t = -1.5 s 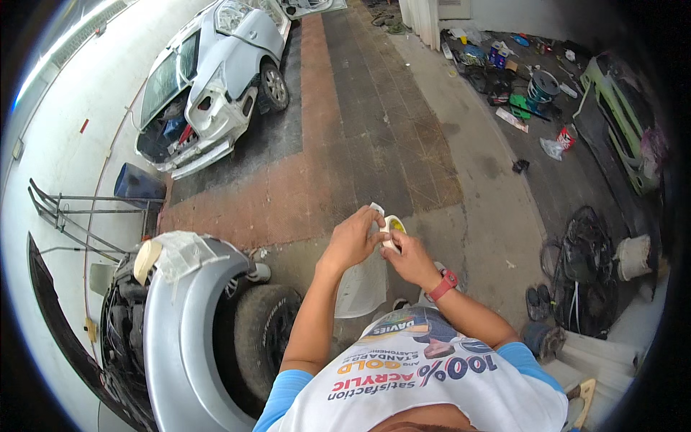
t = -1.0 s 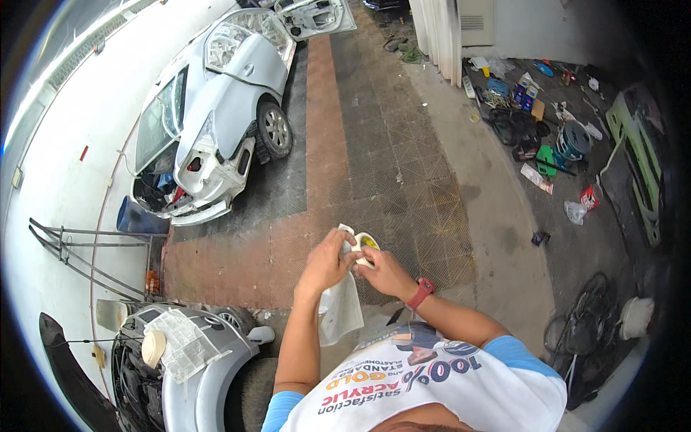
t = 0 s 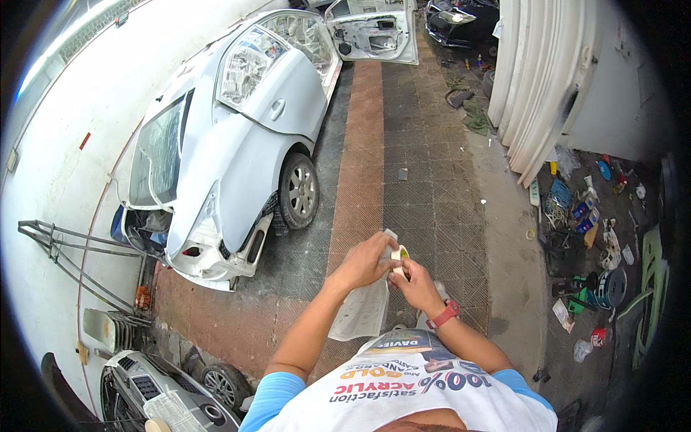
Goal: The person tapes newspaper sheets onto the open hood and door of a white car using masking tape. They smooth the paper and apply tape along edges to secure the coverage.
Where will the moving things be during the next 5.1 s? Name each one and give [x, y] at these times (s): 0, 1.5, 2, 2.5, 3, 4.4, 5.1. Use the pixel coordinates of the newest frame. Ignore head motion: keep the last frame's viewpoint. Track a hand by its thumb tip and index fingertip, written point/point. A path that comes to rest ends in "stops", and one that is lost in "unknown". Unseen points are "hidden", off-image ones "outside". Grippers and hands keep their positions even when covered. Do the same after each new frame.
roll of masking tape: [401, 261] [358, 52] [356, 38] [365, 30] [356, 22] [357, 21] hidden
newspaper sheet: [362, 306] [350, 60] [348, 41] [344, 29] [339, 23] [342, 16] [332, 12]
left hand: [396, 262]/[393, 248] [352, 51]/[353, 49] [351, 36]/[351, 34] [343, 26]/[346, 21] [338, 16]/[340, 10] [333, 9]/[332, 11] [322, 0]/[320, 3]
right hand: [391, 276]/[392, 273] [354, 57]/[354, 59] [354, 39]/[355, 42] [362, 29]/[365, 30] [352, 25]/[356, 22] [358, 21]/[357, 20] [347, 20]/[344, 21]

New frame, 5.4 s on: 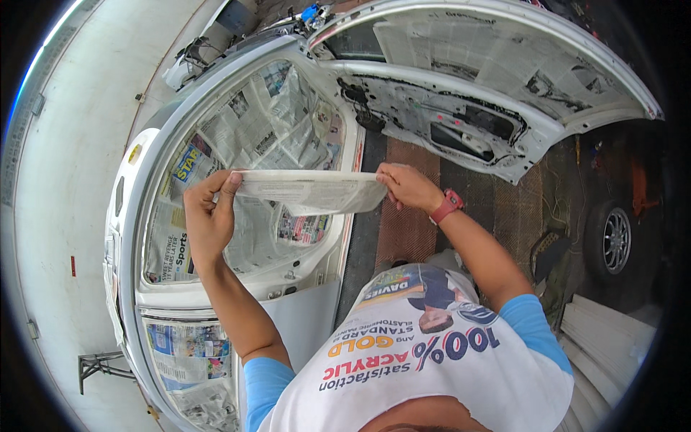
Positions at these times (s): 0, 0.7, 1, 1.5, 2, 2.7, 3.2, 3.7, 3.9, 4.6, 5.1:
roll of masking tape: hidden [416, 191] [442, 175] [418, 169] [471, 194] [519, 220] hidden hidden hidden hidden hidden
newspaper sheet: [313, 190] [381, 230] [390, 207] [381, 208] [365, 178] [440, 219] [524, 310] [505, 371] [506, 372] [504, 361] [513, 338]
left hand: [236, 172]/[240, 175] [387, 203]/[385, 196] [341, 177]/[340, 173] [378, 167]/[385, 155] [345, 163]/[349, 159] [383, 230]/[390, 182] [268, 342]/[280, 341] [484, 391]/[536, 388] [531, 380]/[571, 378] [536, 401]/[583, 390] [559, 410]/[580, 404]
right hand: [379, 176]/[381, 184] [398, 205]/[406, 202] [421, 186]/[429, 187] [402, 188]/[397, 162] [430, 163]/[426, 148] [503, 223]/[507, 222] [528, 391]/[527, 396] [507, 408]/[504, 413] [504, 411]/[500, 415] [517, 378]/[514, 383] [527, 354]/[524, 360]

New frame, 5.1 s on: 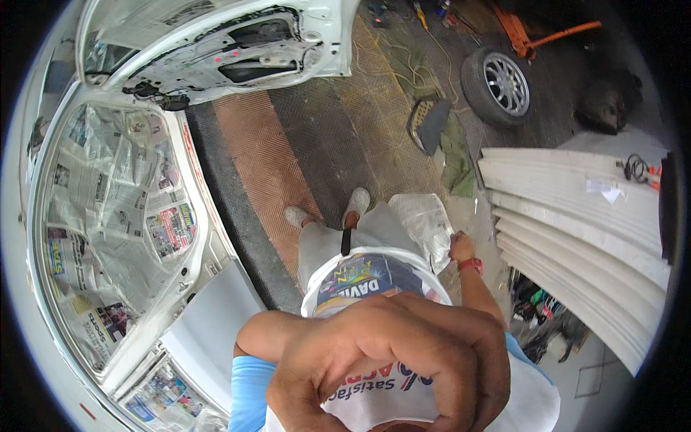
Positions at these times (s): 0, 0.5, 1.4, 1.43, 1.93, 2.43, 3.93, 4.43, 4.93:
roll of masking tape: hidden hidden hidden hidden hidden hidden [216, 163] [155, 185] [137, 174]
newspaper sheet: [425, 227] [415, 215] [336, 195] [334, 197] [313, 204] [310, 202] [202, 213] [167, 239] [156, 231]
left hand: outside outside [87, 407]/[84, 394] [90, 407]/[86, 393] [99, 401]/[85, 383] [108, 408]/[95, 393] [218, 276]/[229, 275] [164, 224]/[157, 199] [151, 220]/[148, 207]
right hand: [452, 235]/[453, 242] [441, 215]/[444, 219] [371, 213]/[377, 218] [369, 213]/[375, 219] [351, 202]/[360, 206] [344, 202]/[353, 208] [210, 185]/[215, 175] [164, 216]/[155, 203] [145, 202]/[136, 186]

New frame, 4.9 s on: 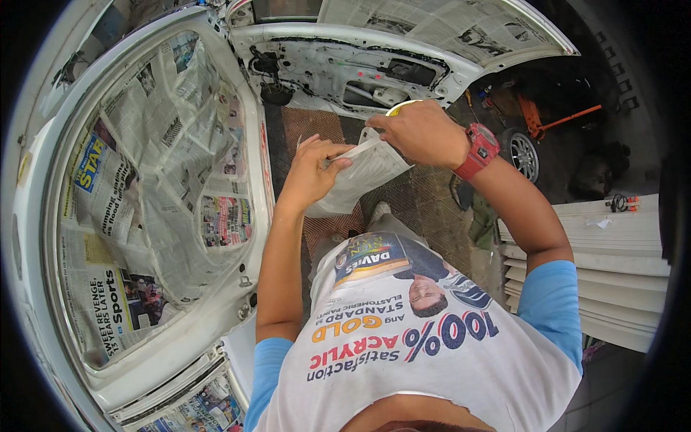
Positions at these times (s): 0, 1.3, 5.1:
roll of masking tape: [404, 110] [389, 65] hidden
newspaper sheet: [360, 176] [350, 117] [297, 4]
left hand: [351, 164]/[353, 150] [350, 113]/[362, 94] [274, 9]/[249, 10]
right hand: [386, 138]/[373, 121] [373, 96]/[373, 89] outside

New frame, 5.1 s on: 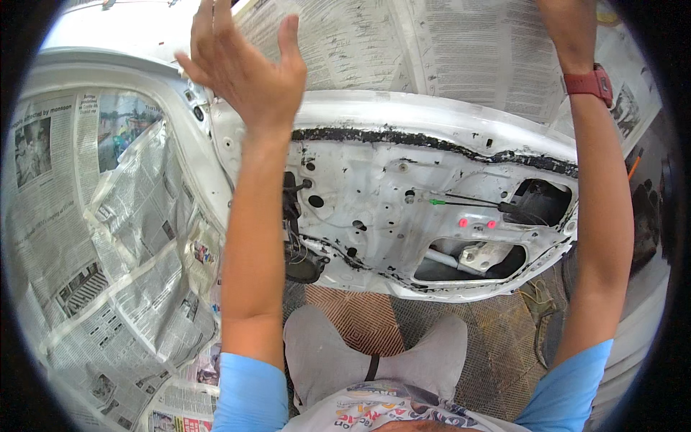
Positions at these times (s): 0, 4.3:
newspaper sheet: [351, 45] [372, 41]
left hand: [301, 16]/outside outside

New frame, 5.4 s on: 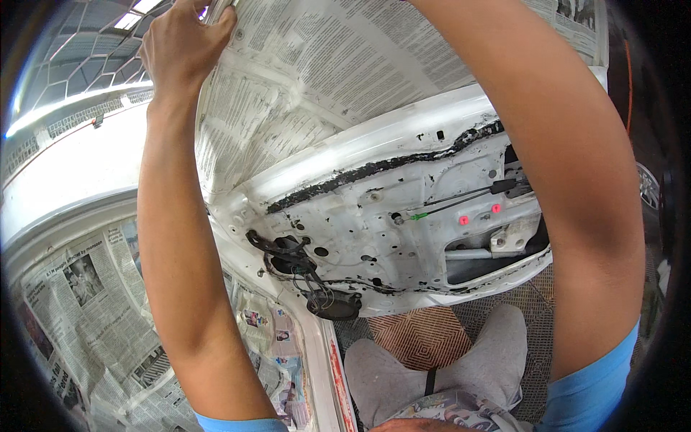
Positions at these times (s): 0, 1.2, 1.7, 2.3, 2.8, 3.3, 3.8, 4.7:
newspaper sheet: [297, 86] [327, 58] [328, 59] [327, 58] [306, 74] [252, 131] [238, 145] [229, 157]
left hand: [227, 6]/outside outside outside outside outside [144, 123]/[129, 115] [190, 164]/[181, 168] [185, 170]/[178, 169]
right hand: outside outside outside outside outside outside [234, 107]/[217, 102] [227, 110]/[204, 113]

